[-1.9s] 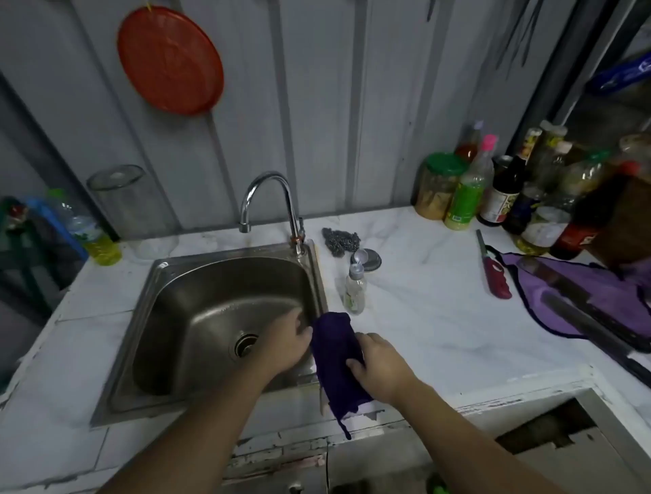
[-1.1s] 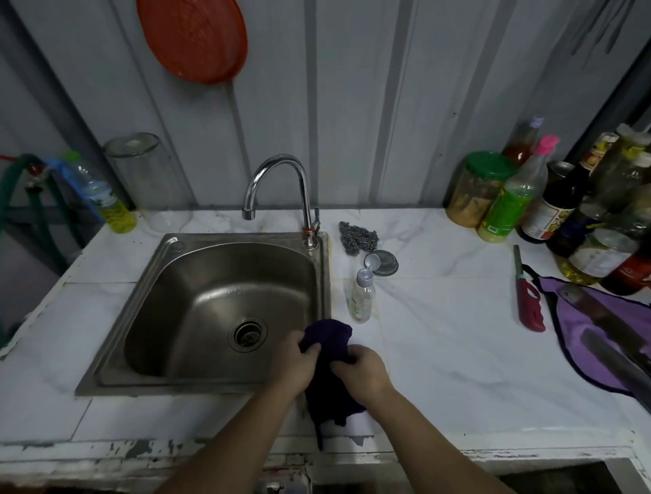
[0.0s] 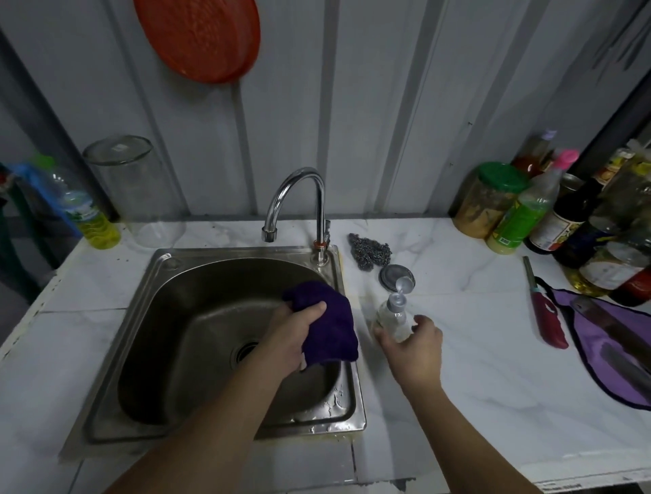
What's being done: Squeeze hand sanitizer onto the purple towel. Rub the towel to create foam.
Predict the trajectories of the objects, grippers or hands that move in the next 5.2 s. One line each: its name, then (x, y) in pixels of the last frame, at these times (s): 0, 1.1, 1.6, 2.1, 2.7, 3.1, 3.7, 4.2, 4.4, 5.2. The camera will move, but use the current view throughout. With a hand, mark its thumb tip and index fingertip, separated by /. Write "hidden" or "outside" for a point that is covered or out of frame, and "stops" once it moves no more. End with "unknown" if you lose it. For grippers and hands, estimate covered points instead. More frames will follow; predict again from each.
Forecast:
dark purple towel: (328, 325) (318, 325) (312, 323) (311, 324) (309, 326) (303, 326) (289, 329) (288, 326) (280, 323) (241, 301)
small clear hand sanitizer bottle: (394, 319) (355, 274) (336, 270) (334, 268) (332, 268) (352, 267) (374, 320) stops
left hand: (330, 306)/(321, 296) (308, 302)/(310, 303) (297, 298)/(301, 301) (297, 299)/(300, 301) (295, 301)/(299, 301) (290, 301)/(294, 304) (280, 304)/(282, 306) (280, 300)/(282, 302) (271, 298)/(275, 296) (224, 289)/(253, 303)
right hand: (375, 328)/(410, 321) (389, 274)/(367, 252) (369, 254)/(348, 242) (368, 249)/(347, 239) (364, 248)/(343, 241) (354, 284)/(357, 257) (362, 333)/(377, 323) (359, 346)/(367, 343) (295, 309)/(306, 298) (244, 275)/(236, 267)

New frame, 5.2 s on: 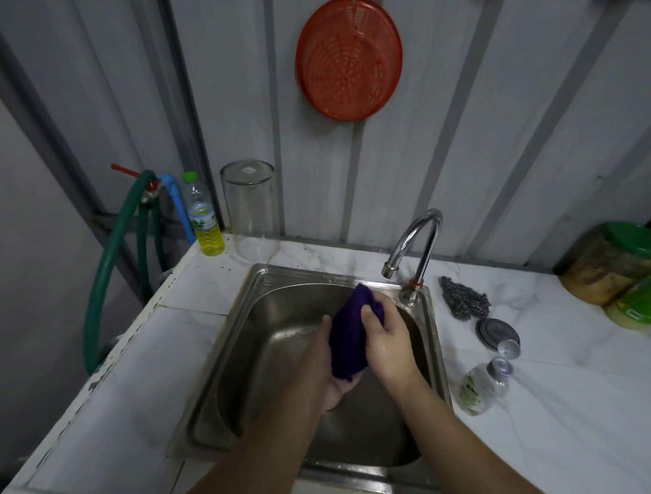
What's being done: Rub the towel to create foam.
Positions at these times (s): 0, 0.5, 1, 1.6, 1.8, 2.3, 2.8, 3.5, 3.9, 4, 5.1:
dark purple towel: (351, 333) (362, 341) (344, 321) (350, 322) (366, 324) (349, 325) (351, 322) (359, 342) (365, 338) (347, 319) (367, 337)
left hand: (334, 317)/(356, 335) (352, 312)/(367, 322) (359, 298)/(357, 318) (345, 306)/(360, 321) (369, 296)/(380, 303) (351, 289)/(367, 306) (344, 304)/(347, 315) (352, 305)/(361, 320) (358, 301)/(368, 315) (345, 302)/(345, 314) (334, 301)/(341, 317)
right hand: (362, 308)/(355, 298) (369, 294)/(362, 319) (334, 302)/(338, 328) (338, 300)/(347, 334) (379, 288)/(368, 308) (349, 283)/(348, 313) (339, 312)/(342, 342) (371, 306)/(360, 331) (381, 302)/(369, 323) (355, 310)/(348, 338) (387, 284)/(375, 305)

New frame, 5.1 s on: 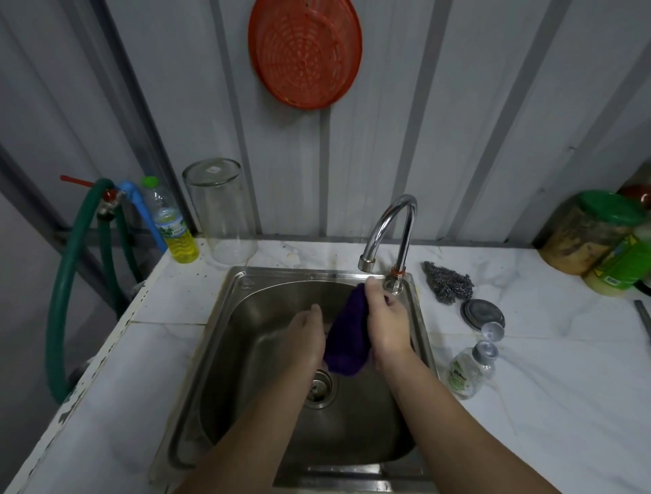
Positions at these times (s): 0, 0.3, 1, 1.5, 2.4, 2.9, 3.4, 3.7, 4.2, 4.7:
dark purple towel: (349, 334) (327, 322) (333, 320) (347, 342) (355, 335) (342, 321) (352, 327) (364, 339) (360, 333) (360, 317)
left hand: (313, 300)/(322, 315) (325, 300)/(329, 295) (330, 305)/(339, 320) (347, 311)/(353, 319) (350, 299)/(365, 310) (338, 290)/(348, 303) (323, 273)/(350, 299) (357, 301)/(370, 312) (350, 289)/(379, 312) (362, 300)/(367, 304)
right hand: (365, 277)/(355, 300) (355, 301)/(341, 305) (326, 304)/(334, 328) (353, 296)/(349, 318) (367, 291)/(360, 308) (352, 301)/(332, 321) (371, 305)/(363, 305) (375, 294)/(370, 309) (378, 294)/(369, 311) (419, 281)/(414, 281)

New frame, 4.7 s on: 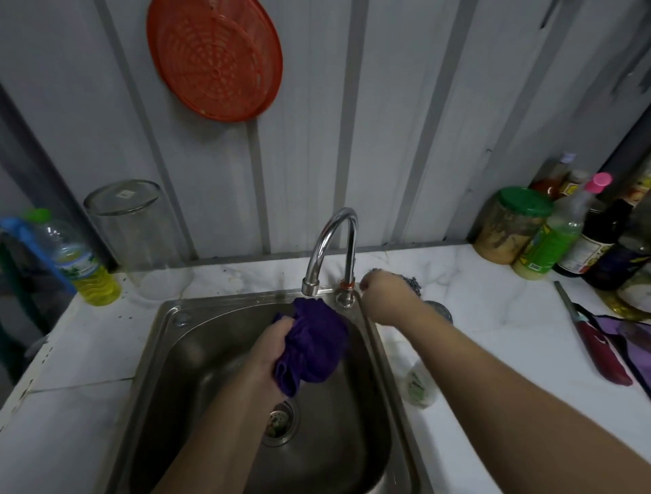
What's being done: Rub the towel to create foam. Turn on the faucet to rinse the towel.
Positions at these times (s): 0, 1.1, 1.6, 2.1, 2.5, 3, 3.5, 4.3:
dark purple towel: (311, 345) (326, 319) (324, 317) (314, 320) (303, 327) (300, 336) (300, 349) (303, 342)
chrome faucet lever: (360, 284) (359, 262) (360, 261) (361, 270) stops
left hand: (311, 325)/(317, 330) (314, 294)/(324, 292) (311, 289)/(325, 288) (304, 298)/(317, 296) (292, 305)/(303, 302) (287, 311)/(310, 311) (290, 315)/(319, 332) (273, 319)/(298, 334)
right hand: (368, 296)/(364, 295) (377, 273)/(346, 252) (377, 278)/(351, 256) (389, 286)/(372, 270) (388, 288)/(367, 264) (308, 300)/(323, 300) (306, 323)/(311, 312) (306, 311)/(301, 314)

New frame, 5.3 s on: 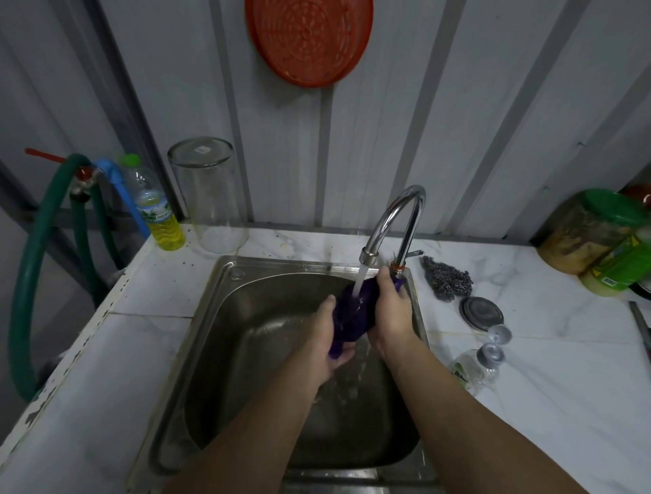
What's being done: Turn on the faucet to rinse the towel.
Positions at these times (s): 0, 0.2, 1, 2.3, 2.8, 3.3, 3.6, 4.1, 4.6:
dark purple towel: (354, 313) (349, 315) (355, 317) (335, 299) (351, 317) (348, 309) (358, 323) (353, 304) (351, 316)
left hand: (336, 298)/(351, 315) (349, 283)/(354, 295) (352, 276)/(356, 290) (325, 291)/(340, 291) (347, 292)/(355, 295) (367, 286)/(362, 307) (349, 293)/(362, 296) (340, 293)/(356, 309) (326, 300)/(341, 306)
right hand: (377, 268)/(367, 277) (358, 293)/(357, 289) (368, 292)/(360, 305) (335, 286)/(337, 289) (371, 277)/(364, 294) (329, 289)/(331, 311) (370, 279)/(363, 302) (331, 290)/(340, 316) (367, 267)/(363, 285)

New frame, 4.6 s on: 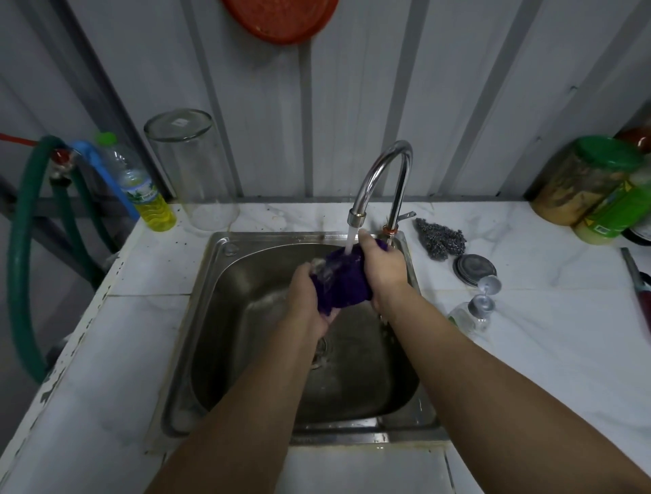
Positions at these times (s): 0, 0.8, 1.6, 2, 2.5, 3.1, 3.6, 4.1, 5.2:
dark purple towel: (344, 279) (351, 278) (350, 274) (347, 267) (352, 269) (350, 271) (355, 278) (351, 263) (343, 271)
left hand: (318, 266)/(334, 271) (345, 247)/(369, 264) (364, 309)/(362, 308) (364, 292)/(338, 253) (333, 237)/(344, 250) (339, 256)/(349, 252) (376, 297)/(369, 303) (366, 290)/(363, 284) (328, 248)/(328, 253)
right hand: (357, 229)/(354, 248) (360, 261)/(362, 249) (340, 246)/(339, 246) (333, 242)/(342, 245) (361, 251)/(356, 251) (351, 240)/(353, 247) (338, 241)/(330, 243) (349, 240)/(341, 247) (360, 279)/(357, 260)

